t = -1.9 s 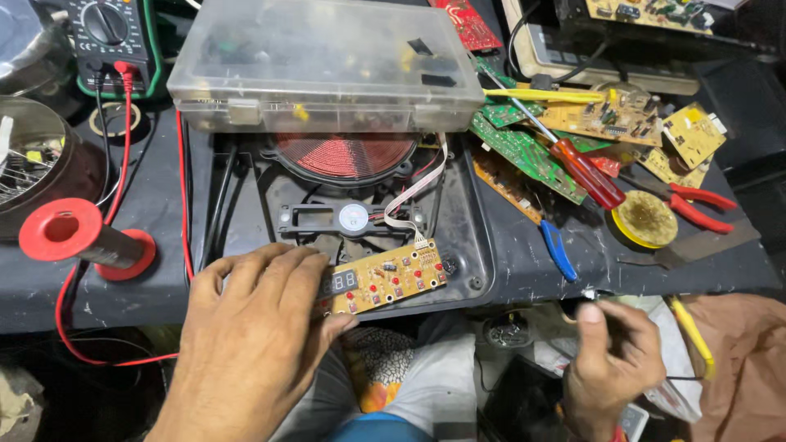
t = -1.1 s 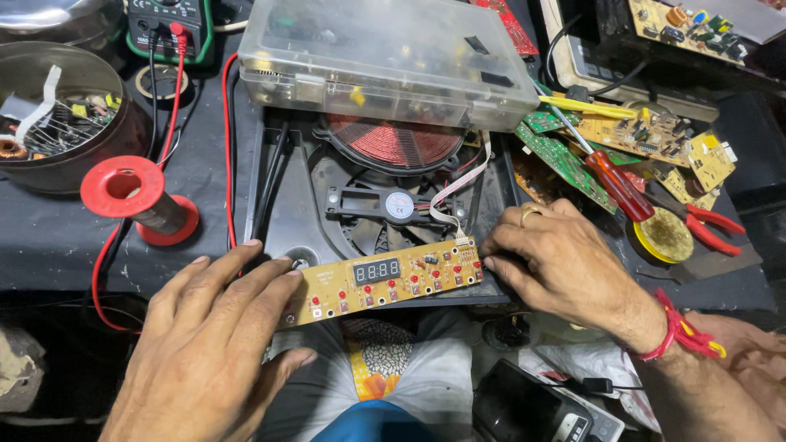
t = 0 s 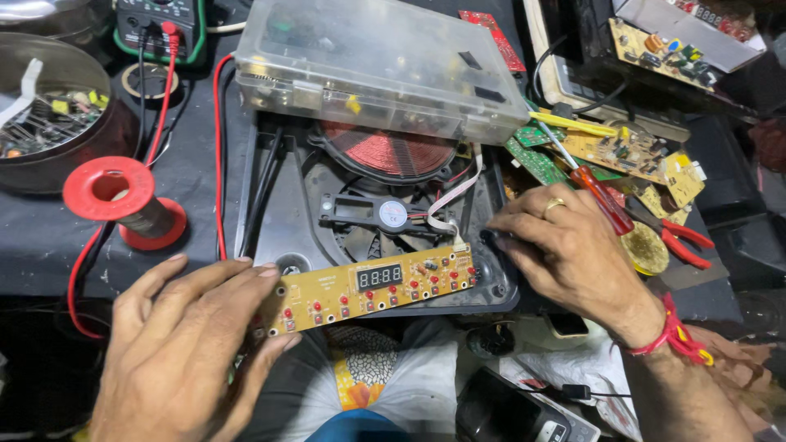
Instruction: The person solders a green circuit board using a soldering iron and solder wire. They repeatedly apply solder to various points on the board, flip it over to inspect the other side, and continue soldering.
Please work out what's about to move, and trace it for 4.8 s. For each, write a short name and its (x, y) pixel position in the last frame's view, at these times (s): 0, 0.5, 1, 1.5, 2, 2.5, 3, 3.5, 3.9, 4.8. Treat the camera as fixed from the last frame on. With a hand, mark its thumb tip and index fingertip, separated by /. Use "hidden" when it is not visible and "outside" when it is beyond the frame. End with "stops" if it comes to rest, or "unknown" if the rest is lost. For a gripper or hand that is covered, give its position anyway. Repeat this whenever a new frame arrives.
long green and tan display circuit board: (366, 289) (377, 292) (366, 306) (305, 341) (316, 344) (341, 339) (386, 325) (423, 273) (459, 118) (438, 119)
left hand: (288, 333)/(270, 270) (311, 336)/(283, 274) (324, 351)/(276, 266) (329, 376)/(252, 278) (337, 378)/(256, 296) (338, 392)/(274, 319) (320, 332)/(325, 280) (400, 279)/(401, 251) (445, 108)/(436, 99) (409, 98)/(400, 86)
right hand: (504, 250)/(493, 227) (523, 243)/(514, 216) (427, 298)/(422, 280) (342, 315)/(356, 294) (353, 327)/(373, 309) (385, 352)/(396, 282) (423, 313)/(418, 296) (460, 274)/(451, 233) (470, 156)/(485, 95) (583, 280)/(615, 265)

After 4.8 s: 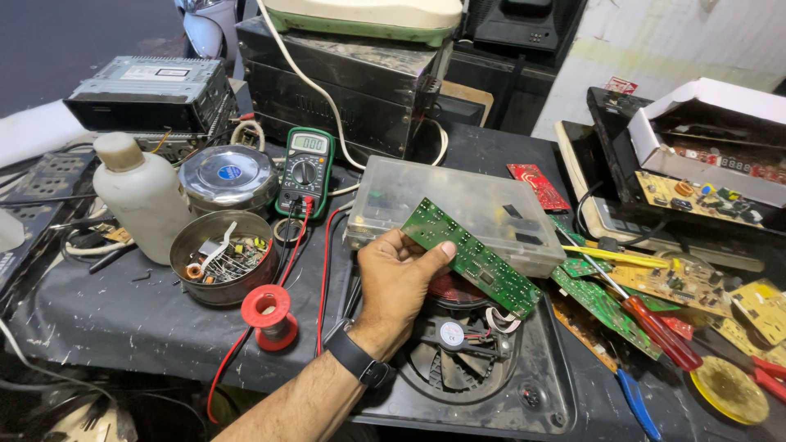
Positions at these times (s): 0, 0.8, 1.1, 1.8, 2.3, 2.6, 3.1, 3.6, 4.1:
yellow soldering iron: hidden (579, 331) (554, 312) (546, 309) (546, 315) stops
right hand: (656, 411)/(690, 395) (597, 358)/(612, 322) (558, 323)/(569, 296) (542, 336)/(552, 323) (545, 331)/(558, 304) (544, 333)/(557, 314) (557, 329)/(568, 303) (557, 330)/(568, 303) (552, 332)/(565, 310)

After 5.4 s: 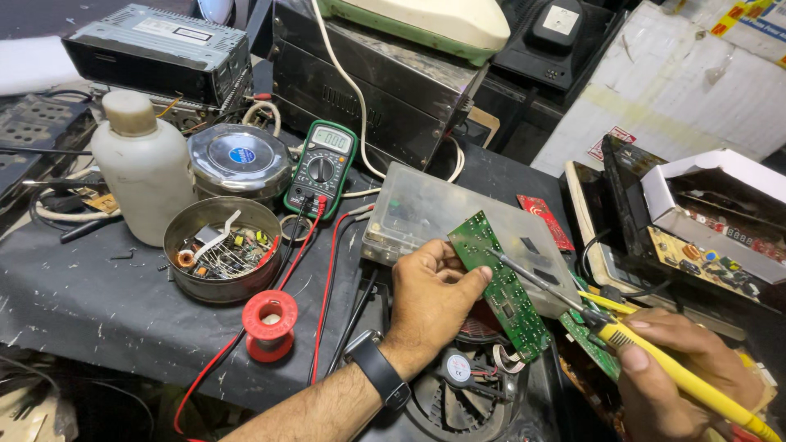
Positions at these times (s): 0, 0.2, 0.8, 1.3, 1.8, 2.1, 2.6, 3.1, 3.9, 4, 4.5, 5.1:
long green and tan display circuit board: (500, 286) (499, 286) (500, 287) (501, 287) (500, 287) (496, 287) (492, 284) (456, 371) (450, 365) stops
yellow soldering iron: (618, 335) (608, 336) (600, 331) (603, 333) (602, 328) (658, 345) (703, 399) (592, 354) (597, 405) (598, 413) outside outside
red spool of solder wire: (269, 325) (269, 325) (269, 325) (269, 325) (269, 325) (269, 325) (269, 325) (269, 325) (272, 309) (272, 322) outside outside
left hand: (485, 268)/(479, 254) (486, 270)/(480, 256) (485, 270)/(477, 259) (483, 270)/(476, 259) (484, 272)/(477, 260) (481, 270)/(474, 258) (481, 282)/(470, 262) (435, 412)/(426, 379) (293, 336)/(256, 283) (286, 338)/(258, 289) outside/(437, 434) outside
right hand: (631, 346)/(640, 329) (624, 346)/(631, 333) (617, 343)/(620, 332) (621, 344)/(623, 332) (618, 339)/(620, 324) (685, 371)/(688, 359) (711, 397)/(705, 365) (538, 378)/(592, 329) (610, 437)/(610, 427) (596, 437)/(610, 426) outside outside

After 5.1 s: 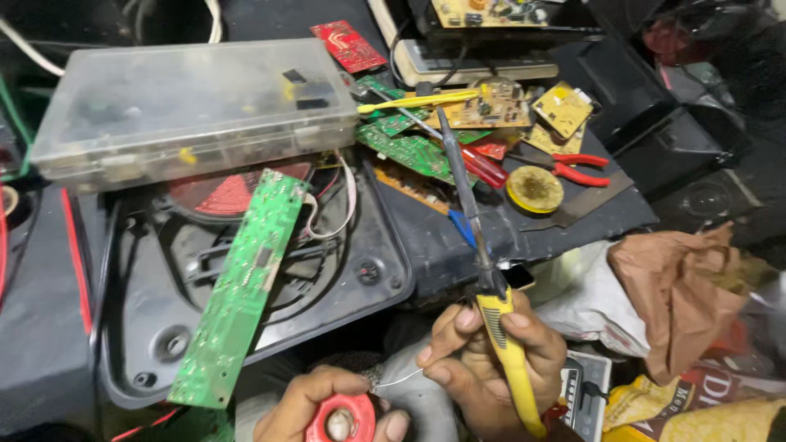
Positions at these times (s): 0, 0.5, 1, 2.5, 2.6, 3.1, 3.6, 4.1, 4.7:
yellow soldering iron: (494, 307) (599, 200) (624, 245) hidden (471, 241) (410, 280) (402, 276) (404, 273) (411, 269)
red spool of solder wire: (341, 424) (461, 343) (490, 304) outside outside outside outside outside outside
round yellow flux tin: (534, 189) (534, 189) (542, 226) (422, 265) stops
left hand: (390, 404)/(361, 371) (478, 310)/(473, 289) (497, 280)/(496, 248) outside outside (185, 440)/(160, 435) (179, 429)/(164, 423) (185, 430)/(164, 425) outside
right hand: (430, 375)/(512, 324) (520, 213)/(613, 180) (507, 255)/(630, 245) (494, 277)/(516, 261) (483, 283)/(492, 271) (435, 280)/(429, 288) (423, 275)/(420, 285) (423, 257)/(425, 280) (433, 254)/(428, 273)

